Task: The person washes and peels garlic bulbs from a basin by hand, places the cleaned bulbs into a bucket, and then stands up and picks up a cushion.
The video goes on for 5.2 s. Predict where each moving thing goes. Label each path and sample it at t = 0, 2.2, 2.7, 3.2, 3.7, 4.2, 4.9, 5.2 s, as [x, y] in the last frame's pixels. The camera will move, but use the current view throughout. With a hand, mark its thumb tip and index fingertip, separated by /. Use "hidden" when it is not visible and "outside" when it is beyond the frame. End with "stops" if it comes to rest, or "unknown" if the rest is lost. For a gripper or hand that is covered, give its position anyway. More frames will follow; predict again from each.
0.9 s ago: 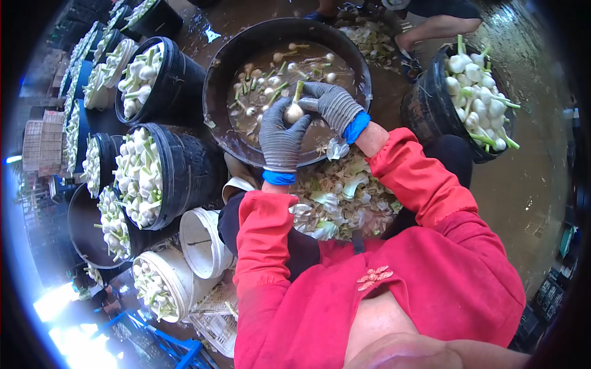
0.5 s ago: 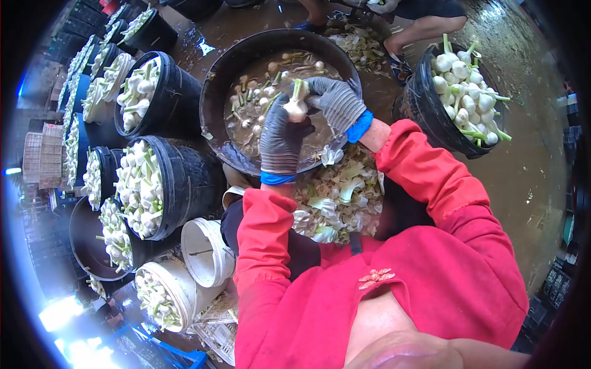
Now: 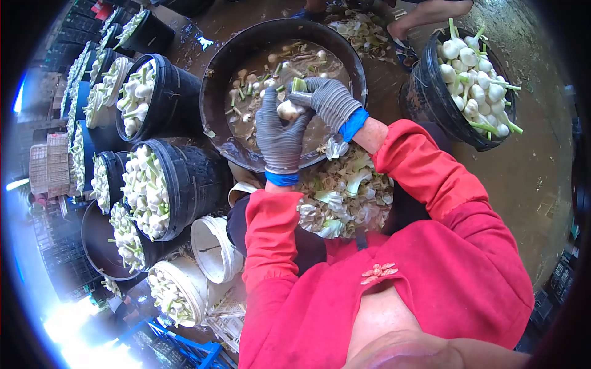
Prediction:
garlic bulb with green stalk: [289, 109] [175, 186] hidden hidden hidden hidden hidden hidden
garlic bulb with green stalk: hidden [298, 93] [298, 93] [298, 93] [292, 101] [285, 112] [282, 132] [286, 128]
left hand: [312, 112]/[270, 89] [190, 188]/[182, 185] [201, 148]/[190, 138] [254, 121]/[241, 109] [259, 127]/[246, 114] [274, 127]/[258, 110] [297, 140]/[271, 116] [303, 136]/[279, 117]
right hand: [292, 96]/[290, 93] [344, 179]/[332, 177] [314, 139]/[309, 125] [309, 154]/[314, 151] [290, 99]/[284, 96] [279, 120]/[285, 118] [318, 90]/[312, 85] [289, 112]/[280, 100]

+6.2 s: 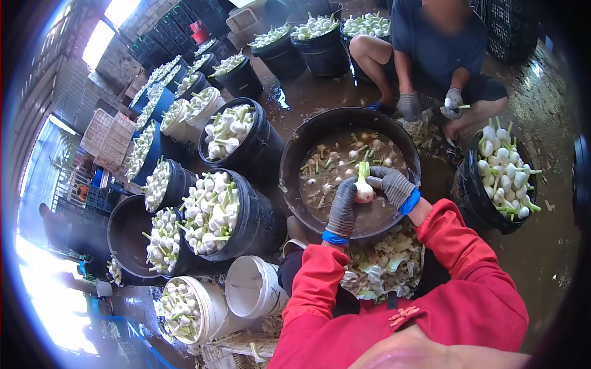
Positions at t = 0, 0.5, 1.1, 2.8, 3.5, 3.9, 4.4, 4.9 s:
garlic bulb with green stalk: [364, 191] [360, 189] [349, 198] [353, 191] [358, 209] [348, 217] [359, 214] [249, 275]
small metal knife: hidden hidden hidden [381, 184] [372, 202] [368, 209] hidden hidden
left hand: [350, 186]/[359, 178] [365, 194]/[363, 180] [320, 182]/[333, 182] [350, 193]/[346, 186] [355, 208]/[349, 205] [330, 214]/[337, 208] [341, 209]/[348, 205] [235, 264]/[234, 262]
right hand: [367, 180]/[360, 173] [371, 176]/[365, 166] [361, 205]/[360, 197] [387, 180]/[374, 165] [363, 216]/[363, 186] [363, 210]/[358, 193] [368, 198]/[366, 180] [396, 262]/[392, 262]

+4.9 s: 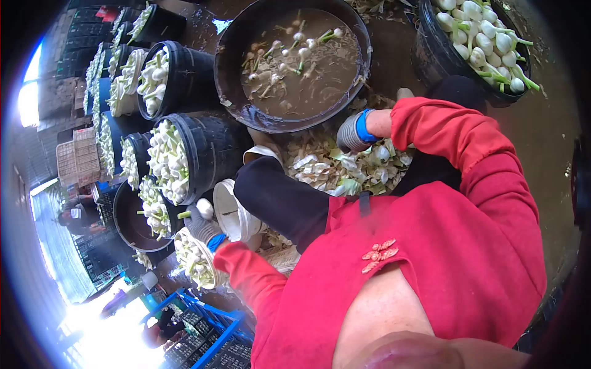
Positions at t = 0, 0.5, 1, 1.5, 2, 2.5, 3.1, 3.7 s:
garlic bulb with green stalk: hidden hidden hidden [253, 74] [237, 77] [227, 83] [239, 79] [243, 87]
left hand: [190, 204]/[191, 202] [245, 71]/[253, 67] [244, 89]/[237, 87] [248, 93]/[236, 89] [213, 96]/[216, 85] [212, 94]/[223, 90] [220, 92]/[233, 87] [229, 82]/[234, 83]
right hand: [355, 147]/[353, 146] [313, 63]/[322, 57] [270, 64]/[269, 62] [261, 61]/[256, 54] [246, 58]/[240, 55] [240, 62]/[237, 59] [246, 62]/[244, 57] [242, 80]/[241, 81]

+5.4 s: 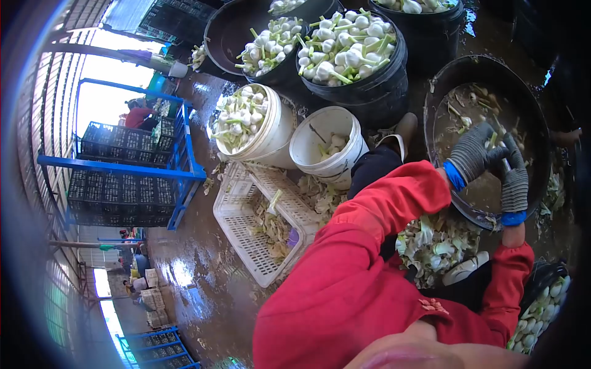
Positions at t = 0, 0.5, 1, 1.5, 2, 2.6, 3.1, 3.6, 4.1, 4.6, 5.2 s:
garlic bulb with green stalk: [497, 153] [504, 151] [504, 165] [499, 143] [511, 159] [483, 130] [499, 156] [334, 113] hidden hidden hidden
garlic bulb with green stalk: hidden hidden hidden [524, 203] [524, 203] [524, 203] hidden hidden hidden hidden [491, 185]
small metal knife: [506, 164] [524, 171] [518, 190] hidden hidden hidden hidden hidden hidden hidden hidden
left hand: [509, 157]/[496, 141] [499, 129]/[500, 144] [504, 164]/[509, 156] [497, 127]/[499, 135] [514, 167]/[513, 163] [479, 120]/[483, 122] [493, 149]/[496, 138] [339, 118]/[331, 111] [510, 165]/[514, 159] [512, 183]/[506, 178] [495, 133]/[496, 125]
right hand: [504, 158]/[504, 136] [525, 165]/[529, 142] [516, 180]/[524, 159] [500, 184]/[501, 184] [511, 168]/[519, 151] [477, 200]/[474, 185] [475, 209]/[475, 204] [454, 244]/[452, 236] [508, 193]/[510, 187] [501, 186]/[504, 182] [492, 188]/[495, 174]

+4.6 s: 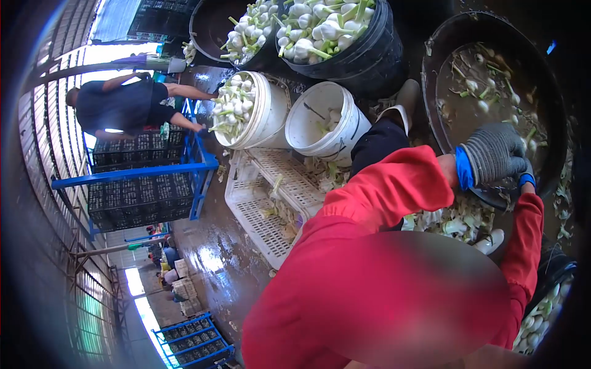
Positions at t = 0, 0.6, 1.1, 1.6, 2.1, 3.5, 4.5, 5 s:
garlic bulb with green stalk: hidden [503, 160] [508, 157] [517, 153] [520, 159] [539, 167] [531, 203] hidden
left hand: [522, 168]/[516, 160] [499, 104]/[500, 93] [506, 129]/[507, 111] [513, 166]/[519, 136] [521, 177]/[530, 142] [517, 141]/[520, 127] [498, 119]/[504, 130] [547, 275]/[560, 256]
right hand: [516, 159]/[519, 153] [505, 161]/[509, 145] [486, 145]/[485, 131] [536, 148]/[539, 135] [536, 151]/[537, 135] [521, 160]/[527, 147] [511, 189]/[517, 177] [451, 251]/[454, 241]

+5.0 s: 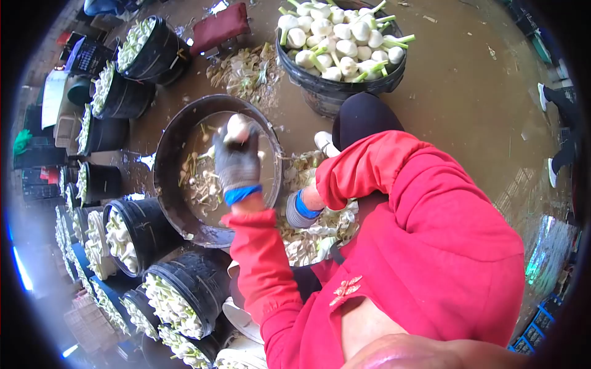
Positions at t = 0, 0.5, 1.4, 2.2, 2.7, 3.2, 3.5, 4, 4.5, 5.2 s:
garlic bulb with green stalk: hidden [251, 157] [207, 198] [204, 191] [203, 187] [193, 200] [184, 218] [190, 231] [206, 224] [262, 159]
small metal knife: hidden hidden [208, 186] hidden hidden hidden hidden hidden [206, 218] hidden
left hand: [253, 133]/[236, 125] [176, 192]/[179, 181] [215, 206]/[192, 204] [210, 207]/[205, 194] [202, 213]/[180, 220] [190, 222]/[185, 224] [177, 224]/[179, 218] [176, 236]/[178, 223] [188, 215]/[202, 205] [207, 210]/[204, 181]
right hand: [307, 224]/[301, 222] [285, 229]/[280, 228] [202, 188]/[203, 188] [189, 187]/[183, 183] [195, 183]/[188, 176] [197, 194]/[187, 197] [193, 222]/[186, 217] [203, 154]/[197, 152] [206, 215]/[194, 214] [246, 173]/[236, 162]

